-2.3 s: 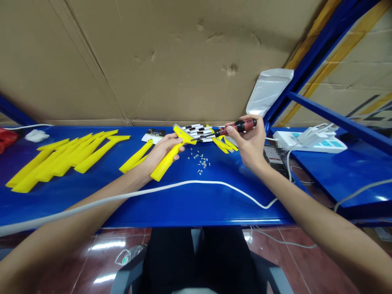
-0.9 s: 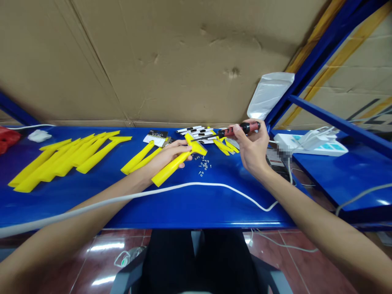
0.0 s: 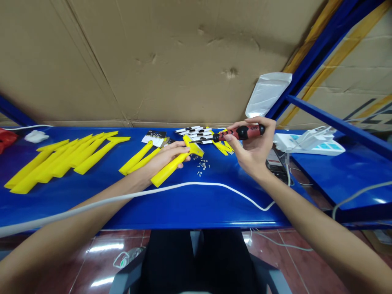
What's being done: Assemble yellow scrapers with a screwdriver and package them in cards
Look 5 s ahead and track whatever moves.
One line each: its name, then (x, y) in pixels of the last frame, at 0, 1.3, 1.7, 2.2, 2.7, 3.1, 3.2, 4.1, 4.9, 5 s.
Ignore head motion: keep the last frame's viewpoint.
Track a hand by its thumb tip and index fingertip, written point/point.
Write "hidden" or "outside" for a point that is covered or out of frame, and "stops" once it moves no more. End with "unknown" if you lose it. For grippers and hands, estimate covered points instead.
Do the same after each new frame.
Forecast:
right hand: (225, 138)/(248, 123) (223, 144)/(246, 118) (223, 144)/(246, 120) (221, 149)/(242, 117) (223, 145)/(244, 113) (225, 140)/(242, 117) (224, 140)/(242, 116) (224, 141)/(244, 121) (221, 143)/(239, 123) (222, 142)/(241, 123)

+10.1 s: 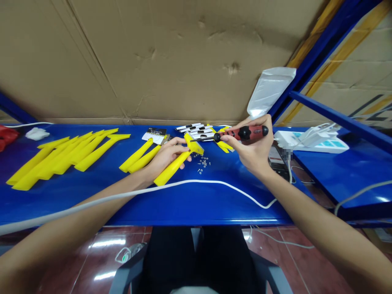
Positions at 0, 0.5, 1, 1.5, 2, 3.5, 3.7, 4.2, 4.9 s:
yellow scraper: (178, 163) (179, 162) (180, 163) (181, 156) (172, 144) (208, 147) (200, 138) (199, 135) (217, 141)
red and black screwdriver: (238, 134) (241, 137) (244, 142) (246, 136) (244, 122) (245, 124) (253, 119) (228, 142) (228, 139)
left hand: (192, 148)/(187, 143) (194, 148)/(189, 143) (195, 147)/(187, 142) (194, 142)/(182, 139) (181, 129)/(175, 124) (206, 165)/(206, 158) (201, 155)/(200, 146) (196, 144)/(199, 140) (210, 164)/(211, 160)
right hand: (219, 142)/(244, 126) (220, 138)/(238, 129) (225, 137)/(235, 137) (237, 128)/(236, 137) (262, 108)/(239, 122) (230, 127)/(236, 118) (245, 117)/(244, 112) (219, 136)/(211, 130) (210, 143)/(212, 148)

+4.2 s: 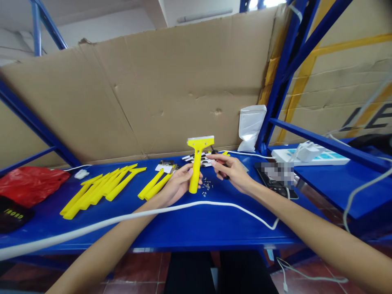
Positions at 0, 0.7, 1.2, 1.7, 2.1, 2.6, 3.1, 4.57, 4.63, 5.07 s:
yellow scraper: (197, 163) (211, 166) (212, 167) (212, 171) (212, 171) (223, 161) stops
red and black screwdriver: (220, 166) (220, 164) (219, 166) (217, 161) (217, 162) (228, 154) stops
black and white folded packaging card: hidden hidden hidden hidden hidden hidden (183, 160) (208, 153) (208, 154) (205, 151)
left hand: (195, 170)/(199, 166) (207, 184)/(210, 182) (208, 186)/(212, 184) (206, 182)/(214, 188) (207, 183)/(214, 189) (193, 164)/(194, 165) (188, 157)/(184, 157) (204, 157)/(205, 145) (204, 157)/(206, 145) (199, 149)/(197, 148)
right hand: (211, 162)/(207, 158) (205, 168)/(210, 172) (205, 169)/(209, 174) (205, 170)/(210, 176) (204, 171)/(211, 176) (216, 154)/(219, 162) (220, 152)/(226, 166) (218, 152)/(218, 158) stops

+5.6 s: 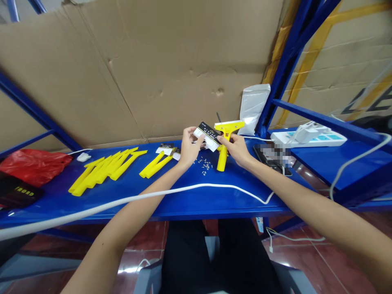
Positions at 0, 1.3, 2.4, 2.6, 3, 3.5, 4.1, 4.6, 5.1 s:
yellow scraper: (225, 144) (228, 145) (227, 144) (231, 142) (237, 139) (245, 132) (245, 128) (237, 124) (233, 126)
red and black screwdriver: (224, 133) (225, 133) (226, 131) (228, 133) (230, 139) (238, 133) (239, 132) (239, 137) (236, 139)
black and white folded packaging card: (208, 136) (211, 134) (204, 133) (201, 133) (198, 132) (216, 143) (232, 149) (210, 135) (210, 135)
left hand: (206, 135)/(197, 130) (216, 150)/(202, 125) (206, 141)/(205, 135) (206, 139)/(204, 135) (202, 139)/(198, 136) (215, 151)/(212, 145) (228, 143)/(226, 156) (214, 138)/(203, 138) (215, 139)/(211, 137)
right hand: (216, 136)/(219, 141) (220, 131)/(222, 140) (221, 130)/(223, 142) (230, 124)/(227, 140) (241, 117)/(230, 131) (257, 109)/(242, 124) (253, 111)/(242, 120) (240, 115)/(238, 124) (241, 115)/(232, 125)

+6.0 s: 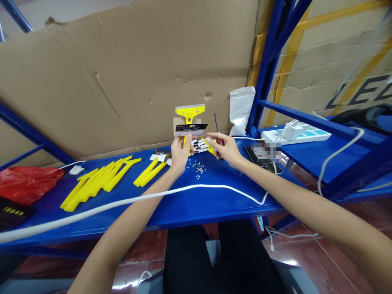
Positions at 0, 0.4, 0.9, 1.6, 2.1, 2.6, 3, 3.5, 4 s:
yellow scraper: (189, 127) (196, 132) (200, 138) (203, 142) (200, 141) (188, 151) (190, 153) (192, 155) (194, 163)
black and white folded packaging card: (190, 128) (196, 131) (199, 131) (203, 128) (202, 129) (188, 129) (188, 131) (192, 131) (200, 139)
left hand: (193, 134)/(191, 134) (196, 136)/(197, 139) (201, 139)/(202, 142) (207, 145)/(204, 140) (206, 145)/(195, 142) (191, 133)/(188, 140) (186, 131)/(192, 142) (187, 129)/(198, 144) (204, 144)/(195, 155)
right hand: (205, 138)/(205, 135) (203, 141)/(202, 141) (207, 137)/(208, 142) (212, 132)/(215, 138) (211, 133)/(215, 141) (211, 134)/(209, 139) (209, 139)/(208, 139) (205, 142)/(206, 139) (206, 142)/(209, 144)

